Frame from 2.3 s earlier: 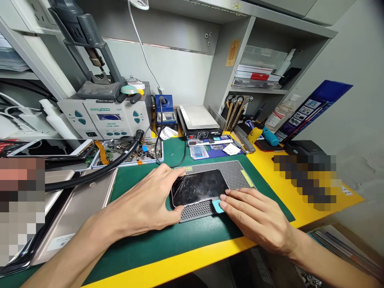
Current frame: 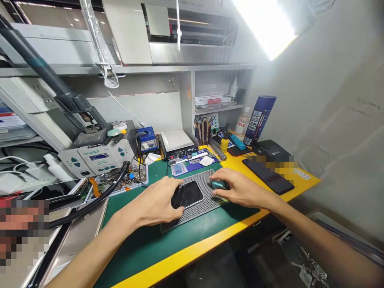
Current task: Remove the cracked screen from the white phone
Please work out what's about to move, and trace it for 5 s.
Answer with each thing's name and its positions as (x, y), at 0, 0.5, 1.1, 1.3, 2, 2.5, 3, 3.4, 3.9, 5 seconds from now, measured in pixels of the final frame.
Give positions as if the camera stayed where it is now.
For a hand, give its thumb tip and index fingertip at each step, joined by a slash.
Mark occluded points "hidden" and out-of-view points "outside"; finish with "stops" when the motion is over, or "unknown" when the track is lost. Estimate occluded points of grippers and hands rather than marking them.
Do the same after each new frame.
white phone with cracked screen: (187, 194) (185, 196) (183, 196) (182, 196) (182, 196) (184, 196) (184, 196) (187, 195) (195, 194) (185, 197)
small teal pry tool: (218, 185) (215, 183) (195, 198) (193, 199) (194, 204) (195, 210) (196, 213) (219, 184) hidden (217, 179)
right hand: (213, 192)/(208, 180) (216, 185)/(217, 187) (200, 199)/(197, 199) (198, 199)/(196, 200) (206, 204)/(199, 203) (211, 214)/(198, 208) (213, 217)/(200, 209) (217, 190)/(212, 168) (211, 194)/(201, 186) (212, 179)/(216, 181)

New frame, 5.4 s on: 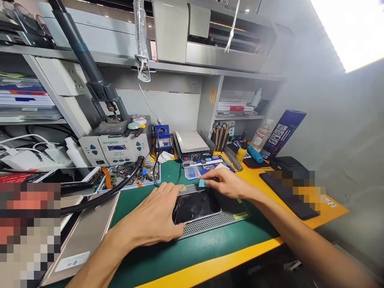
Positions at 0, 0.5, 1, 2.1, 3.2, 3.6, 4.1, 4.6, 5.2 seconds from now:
small teal pry tool: (202, 183) (200, 185) (201, 183) (219, 185) (184, 185) (177, 190) stops
left hand: (179, 220)/(186, 191) (177, 217)/(185, 193) (176, 217)/(186, 199) (175, 219)/(197, 199) (178, 225)/(178, 187) (170, 226)/(170, 190) stops
right hand: (204, 183)/(198, 181) (204, 184)/(197, 184) (205, 183)/(201, 184) (223, 184)/(221, 189) (191, 185)/(183, 186) (185, 190)/(176, 191) (186, 189)/(178, 192) (187, 192)/(177, 193) (181, 189)/(179, 192)

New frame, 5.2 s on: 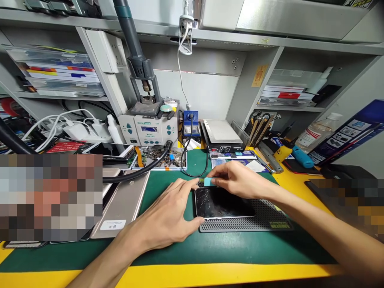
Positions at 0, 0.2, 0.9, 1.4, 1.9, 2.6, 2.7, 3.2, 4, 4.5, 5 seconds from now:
right hand: (213, 182)/(208, 184) (213, 181)/(209, 184) (210, 180)/(209, 184) (212, 181)/(210, 185) (212, 181)/(211, 185) (212, 181)/(209, 183) (212, 180)/(208, 184) (213, 183)/(206, 184) (222, 185)/(215, 185) (223, 185)/(218, 186) (220, 185)/(213, 185)

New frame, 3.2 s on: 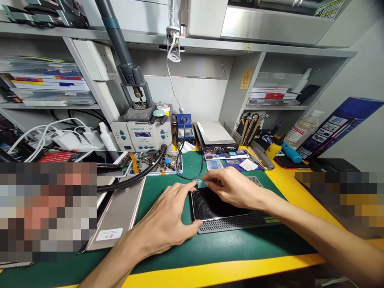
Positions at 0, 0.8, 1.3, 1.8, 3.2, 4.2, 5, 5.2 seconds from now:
small teal pry tool: (202, 184) (209, 185) (211, 183) (208, 184) (207, 181) (209, 183) (205, 182) (205, 180)
right hand: (208, 184)/(202, 186) (217, 186)/(211, 186) (218, 185)/(213, 186) (215, 185)/(209, 186) (211, 182)/(211, 185) (218, 184)/(207, 183) (210, 180)/(204, 183) (210, 180)/(205, 184)

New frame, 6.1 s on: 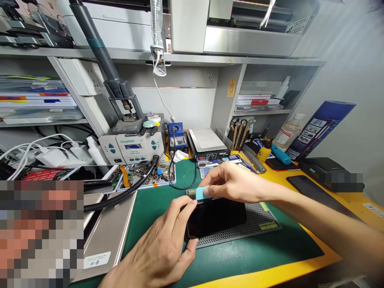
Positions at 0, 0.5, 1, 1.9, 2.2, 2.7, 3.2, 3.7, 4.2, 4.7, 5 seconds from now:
white phone with cracked screen: (216, 216) (215, 216) (216, 217) (222, 216) (223, 215) (220, 214) (217, 216) (215, 212) (216, 212) (214, 212) (220, 203)
small teal pry tool: (200, 193) (206, 199) (204, 199) (251, 187) (249, 196) (239, 200) (232, 198) (227, 185) (229, 186) (243, 182) (244, 183)
left hand: (184, 234)/(196, 202) (185, 232)/(199, 222) (185, 231)/(200, 211) (189, 227)/(204, 210) (189, 226)/(204, 209) (189, 227)/(201, 208) (186, 229)/(200, 202) (186, 228)/(199, 196) (189, 226)/(201, 198) (193, 225)/(196, 191) (206, 211)/(200, 174)
right hand: (205, 193)/(201, 196) (211, 199)/(205, 199) (211, 199)/(205, 201) (258, 192)/(251, 187) (259, 202)/(249, 195) (255, 206)/(242, 199) (249, 204)/(236, 200) (231, 186)/(226, 188) (234, 187)/(228, 187) (245, 181)/(243, 183) (251, 213)/(228, 177)

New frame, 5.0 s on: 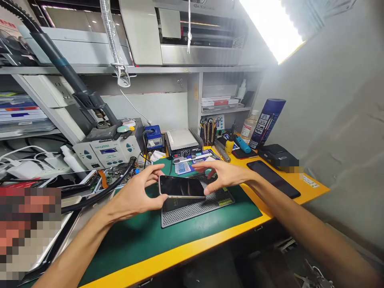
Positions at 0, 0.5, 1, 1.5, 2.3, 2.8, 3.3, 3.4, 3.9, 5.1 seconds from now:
white phone with cracked screen: (182, 187) (185, 175) (174, 176) (175, 177) (174, 175) (175, 177) (175, 180) (175, 179) (181, 176) (181, 176)
left hand: (168, 194)/(166, 167) (188, 170)/(180, 151) (178, 171)/(177, 158) (179, 174)/(178, 156) (180, 184)/(174, 156) (181, 186)/(176, 154) (180, 190)/(178, 162) (181, 187)/(179, 160) (186, 182)/(181, 154) (186, 189)/(178, 157)
right hand: (205, 191)/(192, 167) (194, 198)/(185, 178) (183, 201)/(176, 186) (182, 202)/(177, 185) (186, 200)/(177, 170) (182, 207)/(180, 168) (184, 214)/(176, 173) (183, 212)/(175, 172) (182, 208)/(174, 174) (188, 205)/(178, 175)

